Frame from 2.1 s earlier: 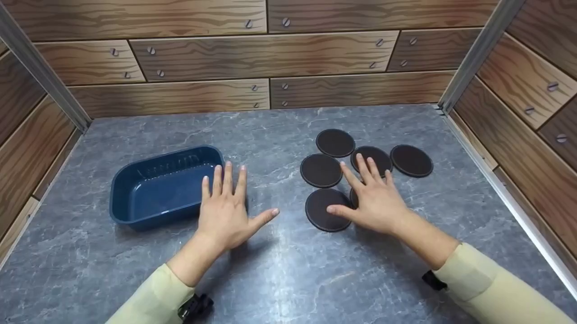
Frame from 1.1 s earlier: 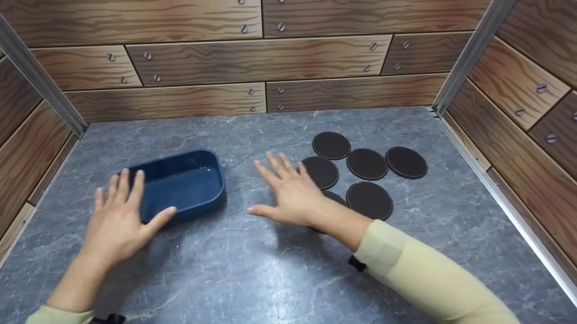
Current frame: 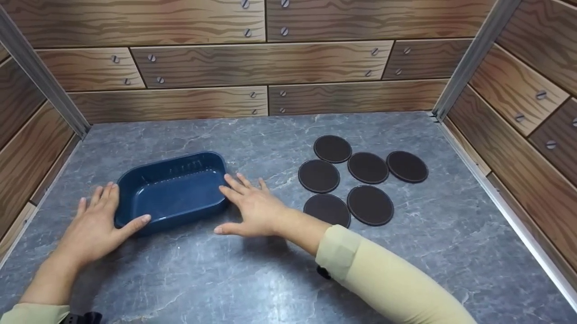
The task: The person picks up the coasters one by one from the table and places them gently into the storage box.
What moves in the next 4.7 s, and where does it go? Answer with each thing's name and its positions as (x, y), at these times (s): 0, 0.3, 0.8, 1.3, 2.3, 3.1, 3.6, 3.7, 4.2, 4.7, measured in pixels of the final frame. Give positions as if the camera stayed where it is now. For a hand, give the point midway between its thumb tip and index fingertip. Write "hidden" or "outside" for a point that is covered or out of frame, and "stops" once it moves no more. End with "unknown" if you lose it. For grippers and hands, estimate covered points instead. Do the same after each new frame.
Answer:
blue plastic storage box: (171, 191) (188, 192) (212, 198) (232, 204) (244, 207) stops
left hand: (146, 203) (161, 204) (184, 210) (204, 215) (216, 215) unknown
right hand: (228, 210) (244, 214) (269, 225) (291, 234) unknown

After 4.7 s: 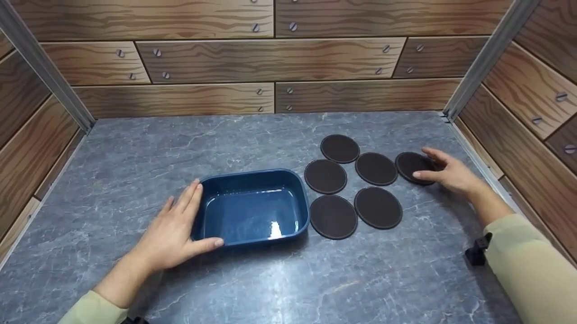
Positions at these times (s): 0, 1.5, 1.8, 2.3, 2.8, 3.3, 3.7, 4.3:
round dark brown coaster: (417, 168) (420, 167) (422, 167) (420, 152) (384, 144) (333, 152) (298, 161) (262, 192)
right hand: (423, 165) (424, 167) (429, 165) (430, 149) (397, 141) (349, 150) (314, 158) (275, 187)

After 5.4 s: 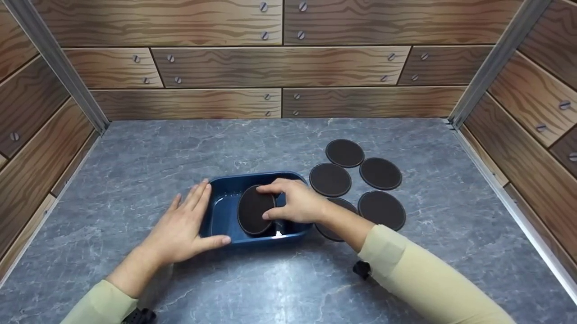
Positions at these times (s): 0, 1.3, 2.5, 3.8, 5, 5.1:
right hand: (269, 206) (332, 171) (394, 199) (388, 208) stops

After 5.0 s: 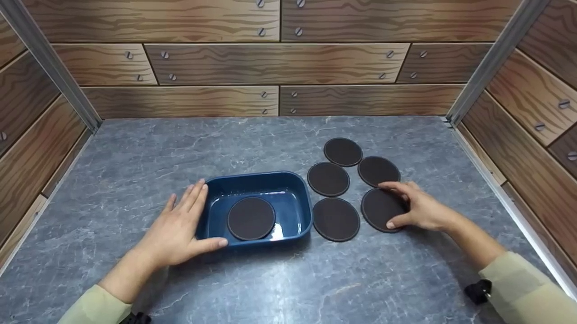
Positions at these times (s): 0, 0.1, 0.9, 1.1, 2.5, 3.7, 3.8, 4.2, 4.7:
round dark brown coaster: (385, 210) (385, 210) (390, 209) (388, 203) (305, 189) (252, 204) (251, 205) (249, 210) (250, 212)
right hand: (388, 208) (389, 210) (397, 205) (397, 201) (320, 191) (266, 203) (265, 204) (262, 209) (262, 211)

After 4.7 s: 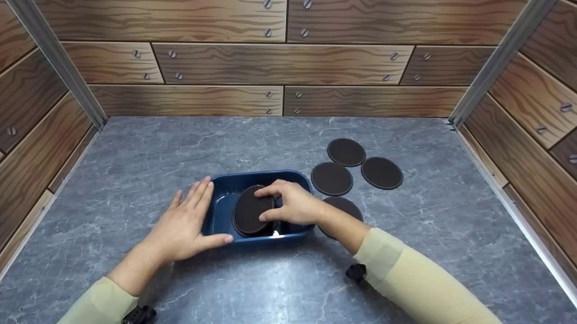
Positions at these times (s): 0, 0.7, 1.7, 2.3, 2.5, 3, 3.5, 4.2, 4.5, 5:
right hand: (267, 209) (272, 212) (376, 149) (389, 149) (392, 152) (393, 162) (389, 170) stops

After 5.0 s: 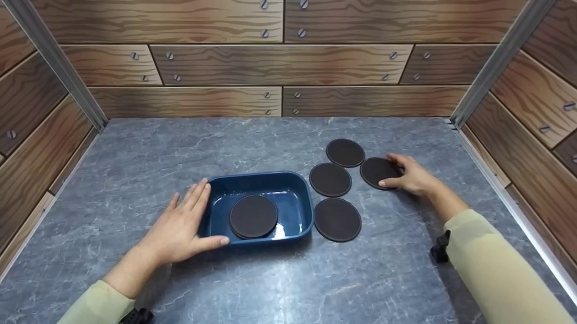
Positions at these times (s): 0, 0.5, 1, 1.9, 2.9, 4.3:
round dark brown coaster: (381, 173) (381, 173) (387, 174) (402, 180) (340, 174) (258, 201)
right hand: (388, 173) (387, 171) (393, 170) (410, 177) (354, 171) (274, 198)

